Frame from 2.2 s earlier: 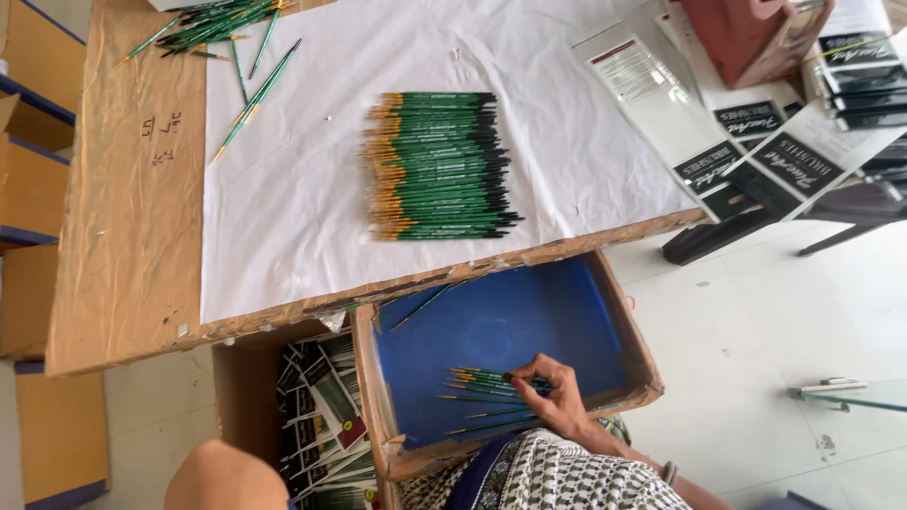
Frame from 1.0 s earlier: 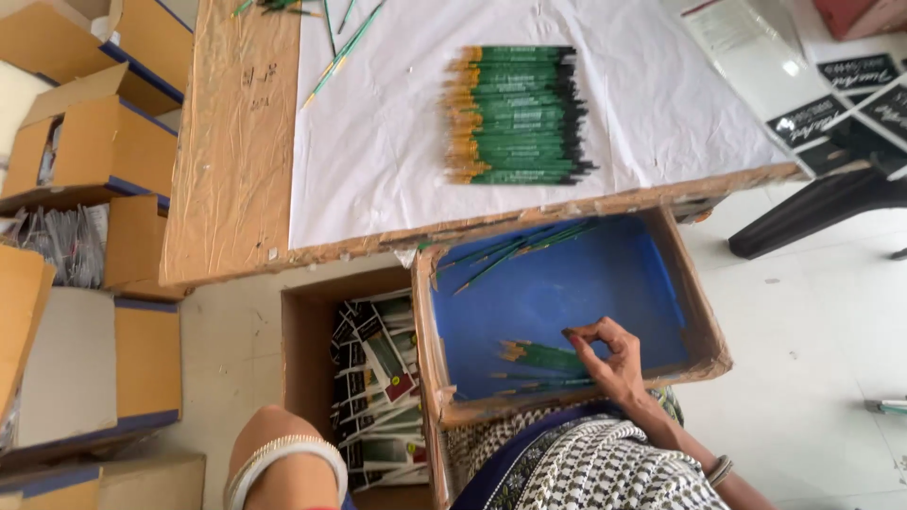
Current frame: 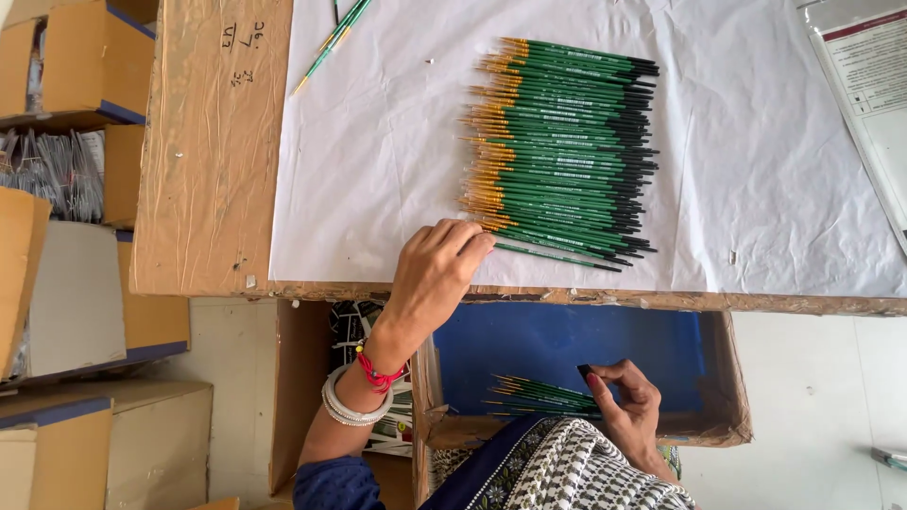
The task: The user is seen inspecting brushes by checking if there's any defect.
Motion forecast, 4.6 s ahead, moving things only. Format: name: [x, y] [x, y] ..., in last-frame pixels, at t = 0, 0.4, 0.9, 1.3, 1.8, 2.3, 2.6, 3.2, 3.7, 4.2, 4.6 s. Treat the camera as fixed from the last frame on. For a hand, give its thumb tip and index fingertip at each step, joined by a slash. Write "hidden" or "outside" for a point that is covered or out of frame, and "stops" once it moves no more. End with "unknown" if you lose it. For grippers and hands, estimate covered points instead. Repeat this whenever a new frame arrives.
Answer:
small metal blade: [584, 371] [587, 367] [589, 369] [590, 374] [589, 375] [589, 374] [592, 374] [590, 380] [650, 394] [661, 344] [627, 332]
green paintbrush: [546, 256] [544, 258] [542, 247] [543, 254] [531, 265] [387, 93] [369, 1] [369, 1] [369, 1] hidden hidden
green paintbrush: hidden hidden hidden hidden hidden [536, 281] [544, 280] [545, 271] [653, 320] [650, 313] [643, 314]
left hand: [479, 251]/[489, 237] [478, 258]/[483, 246] [466, 259]/[474, 243] [467, 261]/[476, 247] [469, 268]/[474, 260] [452, 220]/[450, 208] [498, 257]/[501, 254] [503, 248]/[497, 246] [606, 344]/[598, 336] [605, 341]/[603, 329] [603, 339]/[601, 339]
right hand: [592, 378]/[592, 374] [595, 373]/[595, 371] [596, 377]/[597, 374] [598, 382]/[599, 378] [595, 384]/[597, 381] [596, 383]/[598, 380] [597, 384]/[599, 381] [597, 387]/[597, 385] [655, 403]/[660, 399] [675, 349]/[681, 344] [632, 341]/[639, 328]

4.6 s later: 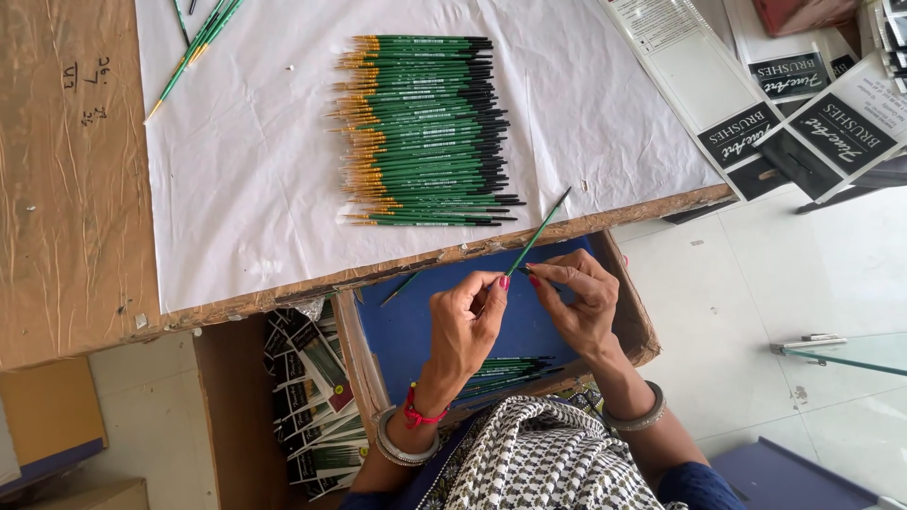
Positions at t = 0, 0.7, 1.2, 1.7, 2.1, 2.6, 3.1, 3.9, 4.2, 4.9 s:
small metal blade: [526, 271] [523, 269] [526, 262] [508, 279] [513, 269] [667, 189] [613, 243] [613, 288] [586, 288] [506, 262]
green paintbrush: [527, 246] [524, 252] [520, 257] [518, 259] [523, 283] [516, 367] hidden hidden hidden hidden
green paintbrush: hidden hidden hidden hidden hidden [435, 230] [439, 226] [529, 236] [517, 235] [505, 237]
left hand: [505, 280]/[506, 282] [502, 284]/[504, 291] [501, 289]/[501, 295] [500, 292]/[499, 295] [516, 305]/[519, 295] [487, 345]/[486, 327] [372, 232]/[379, 222] [498, 279]/[503, 272] [487, 281]/[495, 275] [480, 288]/[488, 277]
right hand: [533, 278]/[534, 263] [528, 281]/[527, 270] [532, 273]/[529, 260] [527, 279]/[524, 266] [533, 269]/[531, 258] [677, 186]/[683, 185] [620, 241]/[623, 230] [622, 288]/[622, 282] [596, 292]/[594, 286] [520, 274]/[513, 265]

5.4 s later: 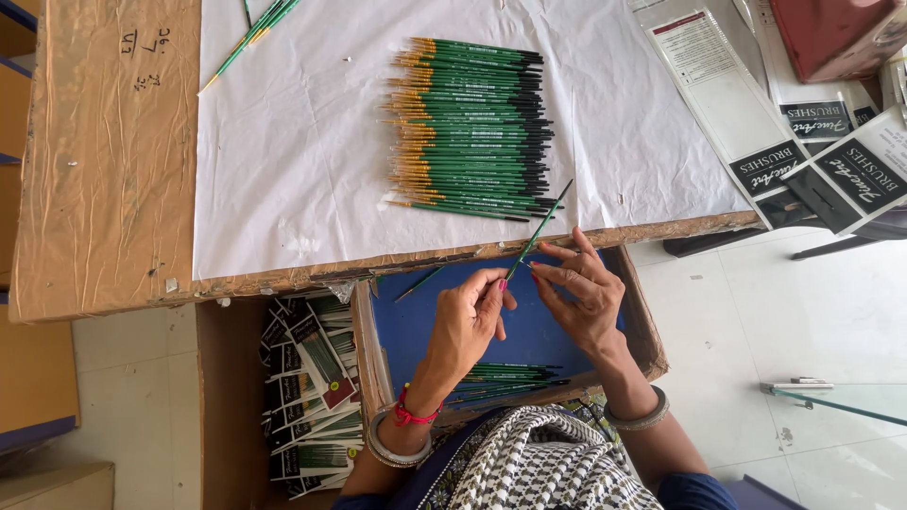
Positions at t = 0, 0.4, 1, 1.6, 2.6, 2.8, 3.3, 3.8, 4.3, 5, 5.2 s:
small metal blade: [527, 264] [520, 273] [525, 264] [524, 264] [519, 273] [522, 267] [521, 270] [563, 270] [625, 267] [621, 284] [629, 288]
green paintbrush: [533, 238] [531, 239] [532, 237] [531, 239] [528, 241] [528, 241] [527, 243] [526, 244] [518, 351] stops
green paintbrush: hidden hidden hidden hidden hidden hidden hidden hidden hidden [488, 209] [515, 221]
left hand: [504, 285]/[511, 276] [503, 286]/[510, 277] [502, 286]/[511, 278] [501, 286]/[509, 279] [499, 287]/[507, 280] [499, 287]/[508, 280] [499, 288]/[508, 281] [494, 289]/[506, 284] [436, 236]/[440, 220] [416, 210]/[417, 205] [466, 250]/[462, 245]
right hand: [538, 274]/[534, 264] [533, 283]/[529, 271] [536, 276]/[532, 265] [534, 277]/[531, 269] [531, 281]/[527, 274] [532, 279]/[529, 271] [533, 281]/[528, 274] [564, 275]/[564, 272] [632, 266]/[636, 262] [629, 285]/[631, 278] [637, 290]/[639, 284]

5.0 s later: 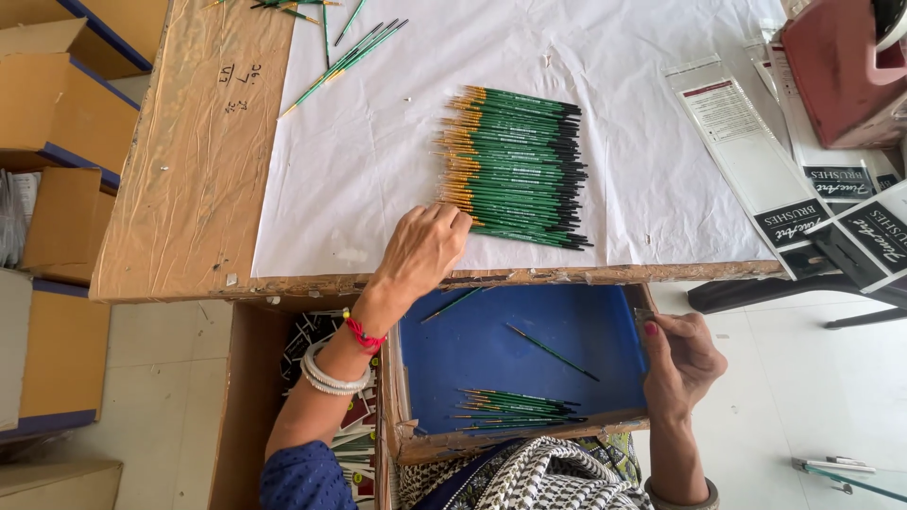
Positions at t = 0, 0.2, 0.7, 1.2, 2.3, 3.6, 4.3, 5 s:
small metal blade: [643, 320] [651, 325] [620, 333] [577, 302] [535, 276] [554, 277] [667, 221] [668, 224]
green paintbrush: [522, 238] [547, 250] [547, 272] [547, 270] [537, 278] [529, 293] [214, 81] [150, 94]
green paintbrush: hidden hidden hidden hidden hidden hidden [520, 237] [522, 274]
left hand: [456, 233]/[457, 228] [499, 273]/[496, 268] [514, 292]/[512, 282] [522, 300]/[509, 293] [519, 306]/[502, 300] [511, 305]/[496, 300] [469, 230]/[472, 222] [493, 313]/[490, 306]
right hand: [651, 322]/[654, 316] [658, 328]/[661, 321] [630, 337]/[631, 332] [589, 308]/[589, 300] [545, 286]/[541, 271] [567, 285]/[566, 276] [671, 222]/[675, 216] [674, 225]/[676, 219]

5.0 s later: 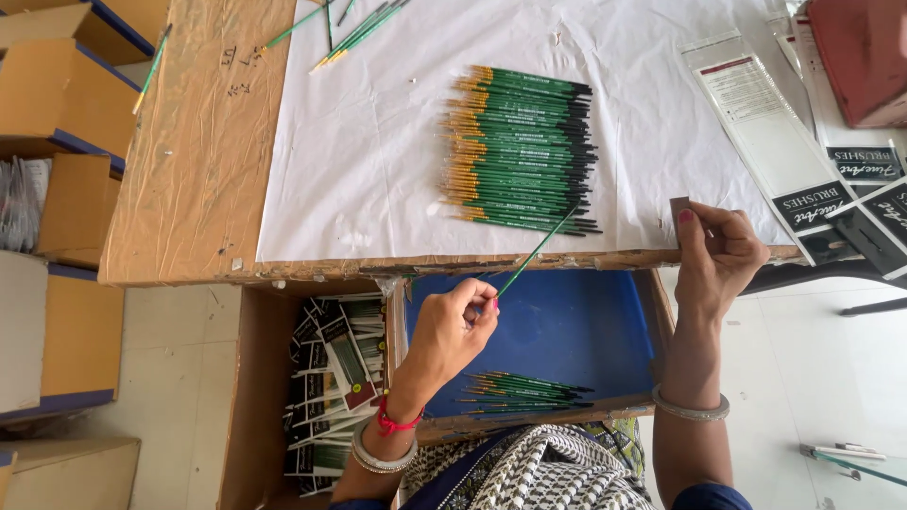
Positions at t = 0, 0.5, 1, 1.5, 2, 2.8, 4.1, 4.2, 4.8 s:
small metal blade: [680, 211] [570, 286] [548, 288] [518, 272] [518, 271] [520, 263] [529, 255] [529, 256] [569, 229]
green paintbrush: [527, 262] [514, 274] [514, 275] [507, 281] [507, 280] [506, 282] [507, 284] [507, 283] [509, 276]
right hand: [686, 212]/[689, 206] [579, 293]/[582, 284] [553, 295]/[555, 287] [531, 278]/[524, 268] [530, 279]/[524, 272] [531, 271]/[527, 264] [539, 260]/[534, 253] [538, 262]/[533, 256] [583, 237]/[582, 234]

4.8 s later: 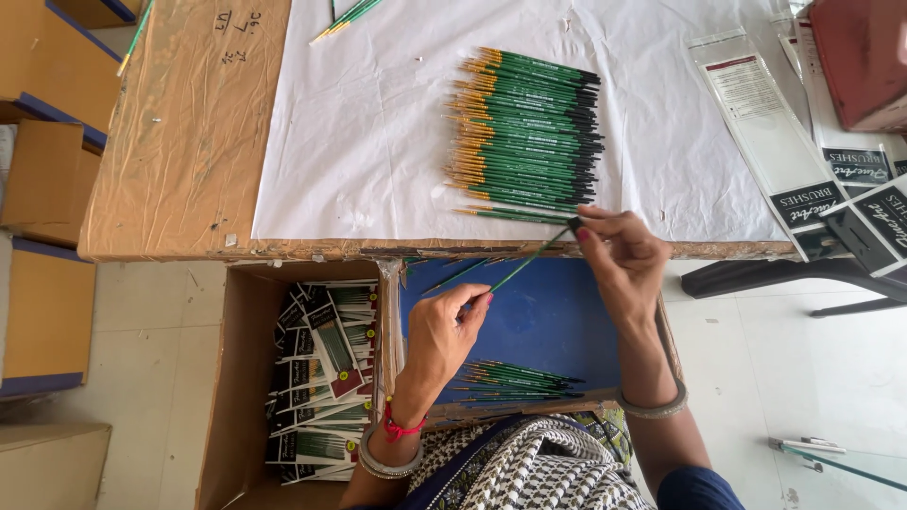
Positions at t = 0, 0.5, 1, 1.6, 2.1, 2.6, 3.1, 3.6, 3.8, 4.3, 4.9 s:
small metal blade: [575, 224] [657, 189] [668, 192] [670, 191] [564, 252] [560, 243] [558, 241] [547, 249] [555, 240] [547, 249] [547, 252]
green paintbrush: [519, 268] [549, 357] stops
green paintbrush: [524, 217] [533, 217] [555, 197] [572, 233] [567, 229] [560, 232] stops
left hand: [489, 301]/[487, 292] [476, 214]/[478, 203] [508, 230]/[503, 231] [537, 272]/[536, 265] stops
right hand: [589, 232]/[589, 229] [667, 190]/[668, 183] [674, 192]/[674, 188] [676, 191]/[676, 189] [578, 257]/[574, 248] [566, 253]/[565, 237] [566, 251]/[565, 235] [560, 255]/[558, 240] [566, 251]/[565, 234] [559, 255]/[558, 242] [558, 256]/[557, 242]

